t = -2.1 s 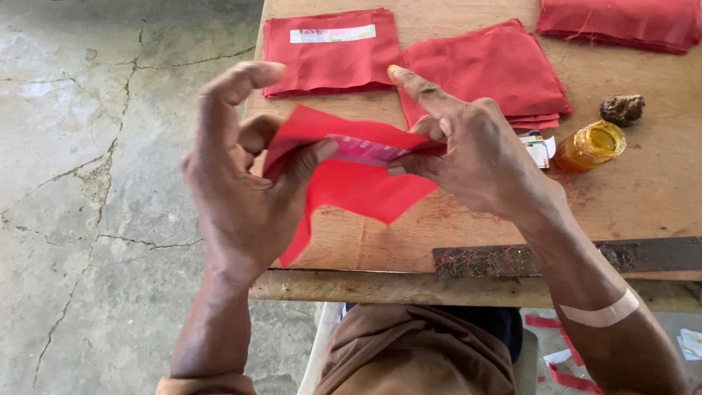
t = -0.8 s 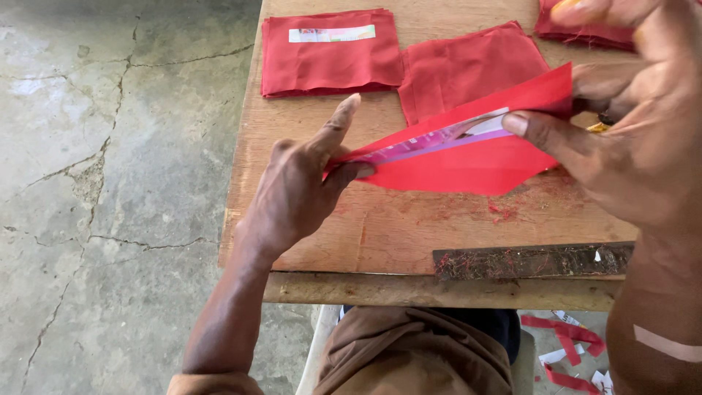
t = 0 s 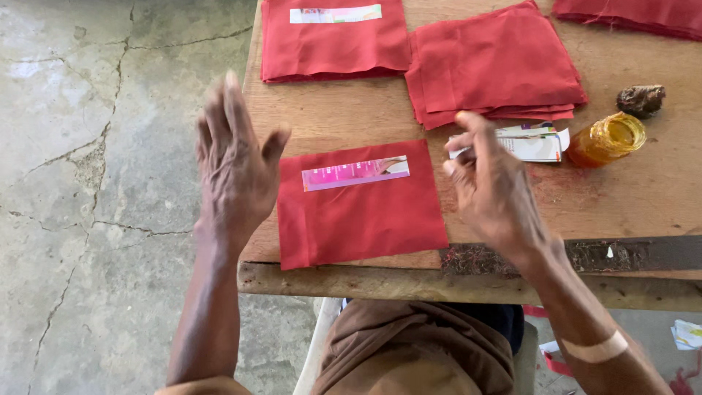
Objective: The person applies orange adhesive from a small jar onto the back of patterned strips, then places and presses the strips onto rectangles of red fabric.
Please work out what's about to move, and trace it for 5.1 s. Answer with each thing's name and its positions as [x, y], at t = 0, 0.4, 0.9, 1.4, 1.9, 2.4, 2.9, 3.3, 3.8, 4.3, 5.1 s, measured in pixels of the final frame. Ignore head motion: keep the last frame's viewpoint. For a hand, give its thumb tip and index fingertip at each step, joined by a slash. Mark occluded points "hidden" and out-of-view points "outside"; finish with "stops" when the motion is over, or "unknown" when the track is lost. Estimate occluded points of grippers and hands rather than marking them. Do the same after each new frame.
red fabric rectangle with pink strip: [360, 204] [360, 204] [360, 204] [360, 204] [371, 203] [392, 108] [338, 29] [342, 33] [347, 18] stops
left hand: [298, 134]/[245, 88] [362, 107]/[334, 48] [439, 133]/[419, 79] [350, 163]/[341, 148] [349, 171]/[350, 140] [330, 51]/[326, 38] outside outside [469, 110]/[465, 106] [490, 130]/[491, 118] [486, 136]/[488, 100]
right hand: [445, 168]/[455, 125] [431, 207]/[439, 161] [449, 212]/[454, 169] [425, 177]/[440, 123] [413, 164]/[409, 116] [504, 101]/[547, 35] [530, 170]/[546, 125] [530, 180]/[540, 141] [562, 189]/[590, 132] [600, 180]/[618, 130] [609, 172]/[631, 118]

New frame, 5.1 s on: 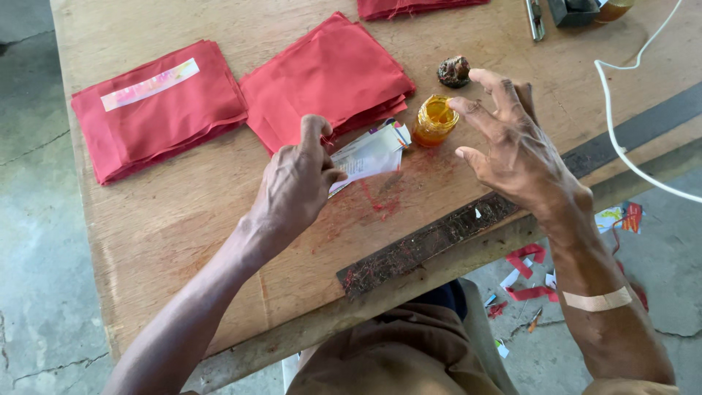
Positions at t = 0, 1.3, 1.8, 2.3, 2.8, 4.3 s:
blue and purple patterned paper strip: [362, 163] [443, 217] [438, 242] [440, 247] [440, 246] [423, 252]
left hand: [340, 169]/[324, 138] [406, 237]/[409, 226] [424, 251]/[425, 241] [427, 260]/[428, 246] [422, 250]/[426, 240] [373, 307]/[363, 245]
right hand: [456, 156]/[449, 106] [505, 269]/[521, 220] [482, 298]/[493, 227] [470, 299]/[484, 227] [443, 316]/[446, 240] [466, 284]/[478, 212]

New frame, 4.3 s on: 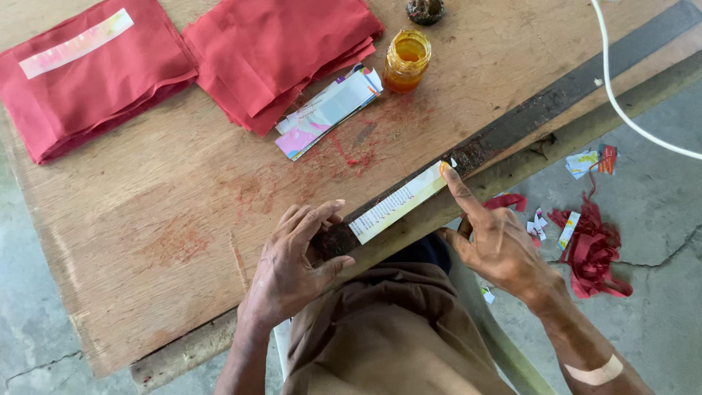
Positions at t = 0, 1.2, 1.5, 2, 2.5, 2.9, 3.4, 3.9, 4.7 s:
right hand: [447, 235]/[455, 161] [428, 96]/[409, 50] [439, 101]/[426, 59] [448, 235]/[455, 149] [430, 243]/[438, 160] [400, 274]/[380, 200] [407, 265]/[374, 213] [427, 264]/[389, 215] [461, 235]/[441, 180]

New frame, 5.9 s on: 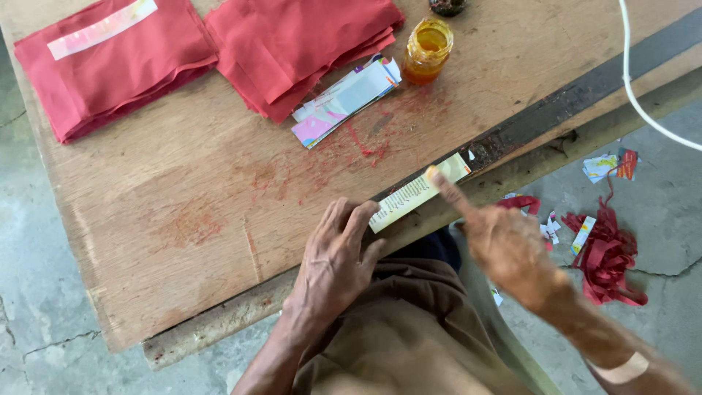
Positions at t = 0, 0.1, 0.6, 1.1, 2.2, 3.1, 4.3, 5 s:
blue and purple patterned paper strip: [418, 192] [418, 192] [423, 188] [426, 179] [493, 133] [419, 175] [353, 170] [259, 157]
left hand: [382, 243]/[376, 202] [380, 236]/[379, 208] [380, 234]/[378, 226] [381, 223]/[374, 209] [363, 199]/[350, 186] [231, 64]/[204, 40] [163, 305]/[133, 289] [181, 242]/[202, 232]
right hand: [472, 226]/[442, 169] [486, 213]/[463, 151] [431, 240]/[424, 185] [393, 216]/[386, 188] [505, 138]/[530, 128] [442, 175]/[451, 159] [355, 171]/[376, 163] [295, 121]/[284, 116]

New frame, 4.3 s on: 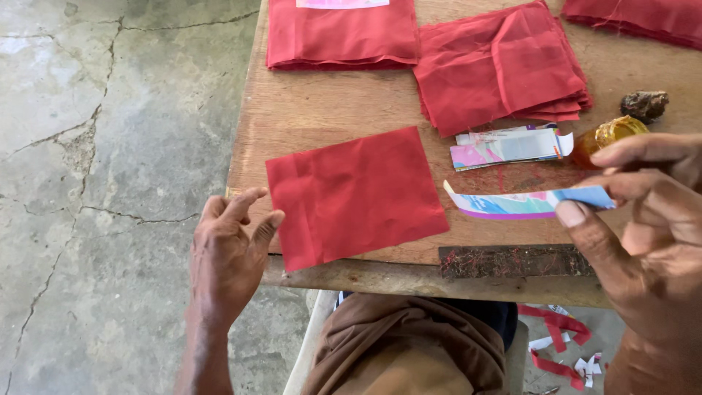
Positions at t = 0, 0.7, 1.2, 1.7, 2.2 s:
blue and purple patterned paper strip: [529, 202] [459, 150] [347, 162] [343, 167] [342, 167]
left hand: [282, 223]/[265, 196] [357, 182]/[369, 184] [291, 181]/[285, 184] stops
right hand: [559, 204]/[583, 207] [533, 140]/[526, 132] [391, 155]/[397, 150] [381, 159]/[393, 156] [379, 159]/[390, 151]

